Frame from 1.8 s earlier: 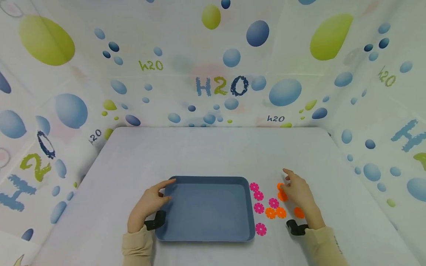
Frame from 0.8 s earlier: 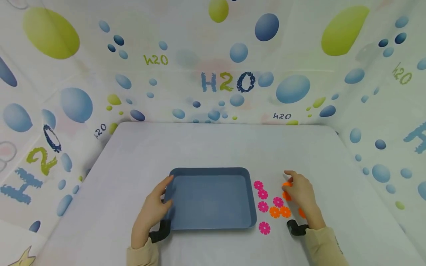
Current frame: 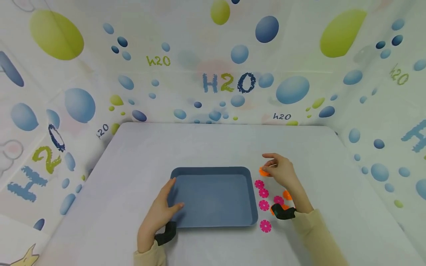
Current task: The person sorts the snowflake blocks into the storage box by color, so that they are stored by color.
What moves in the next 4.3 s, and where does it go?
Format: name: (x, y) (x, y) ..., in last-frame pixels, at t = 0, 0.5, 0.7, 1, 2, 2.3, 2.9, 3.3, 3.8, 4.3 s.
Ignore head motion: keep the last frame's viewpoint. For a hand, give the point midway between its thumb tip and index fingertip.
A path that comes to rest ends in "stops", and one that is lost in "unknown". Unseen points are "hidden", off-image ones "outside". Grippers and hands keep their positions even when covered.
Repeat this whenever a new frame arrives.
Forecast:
orange snowflake block: (264, 171) (207, 175) (201, 176) (193, 177) (182, 180) stops
right hand: (257, 162) (203, 167) (197, 170) (191, 171) (182, 176) (186, 172) (247, 156) (283, 177) (284, 190) (284, 194)

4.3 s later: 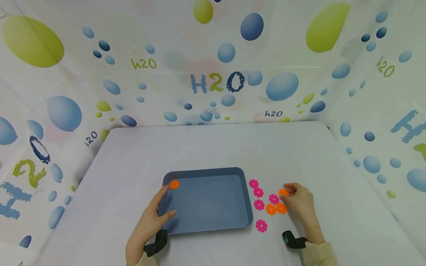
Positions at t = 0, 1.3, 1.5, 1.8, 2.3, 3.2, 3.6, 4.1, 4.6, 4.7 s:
orange snowflake block: (284, 193) (252, 162) (235, 163) (215, 169) (192, 178) (188, 184) stops
right hand: (278, 192) (251, 161) (234, 161) (214, 167) (189, 178) (184, 181) (186, 181) (208, 165) (246, 165) (255, 170)

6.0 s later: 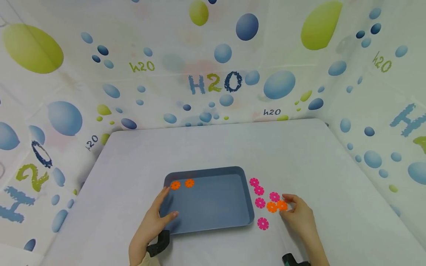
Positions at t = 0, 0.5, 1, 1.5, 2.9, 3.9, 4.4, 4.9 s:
orange snowflake block: (282, 206) (284, 207) (284, 204) (271, 181) (202, 181) (199, 183) stops
right hand: (277, 204) (277, 207) (278, 201) (267, 177) (198, 177) (209, 171) (236, 163) (257, 179)

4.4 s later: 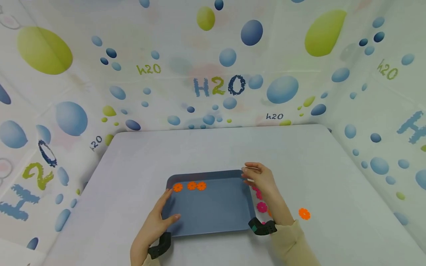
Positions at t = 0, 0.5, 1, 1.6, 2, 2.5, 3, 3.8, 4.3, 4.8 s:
orange snowflake block: (270, 214) (270, 214) (270, 214) (275, 213) (281, 211) (269, 194) (251, 177) (218, 180) stops
right hand: (239, 167) (259, 183) (267, 200) (268, 211) (271, 211) (265, 189) (248, 173) (214, 178) (212, 181) (219, 175)

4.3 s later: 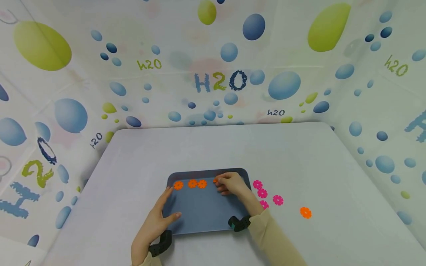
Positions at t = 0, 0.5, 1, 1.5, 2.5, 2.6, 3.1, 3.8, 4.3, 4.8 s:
orange snowflake block: (306, 213) (306, 213) (306, 213) (306, 213) (306, 213) (306, 213) (308, 207) (308, 208) (296, 196) (285, 180)
right hand: (211, 180) (219, 174) (243, 167) (270, 173) (303, 204) (304, 205) (302, 206) (302, 207) (292, 193) (284, 175)

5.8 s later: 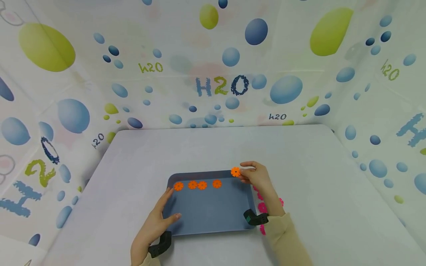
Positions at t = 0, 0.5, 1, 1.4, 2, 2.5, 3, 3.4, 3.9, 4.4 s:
orange snowflake block: (236, 172) (230, 176) (230, 181) stops
right hand: (236, 167) (228, 171) (226, 174) (227, 174) (234, 166) (251, 167) (251, 181) (252, 182) (253, 187) (251, 177)

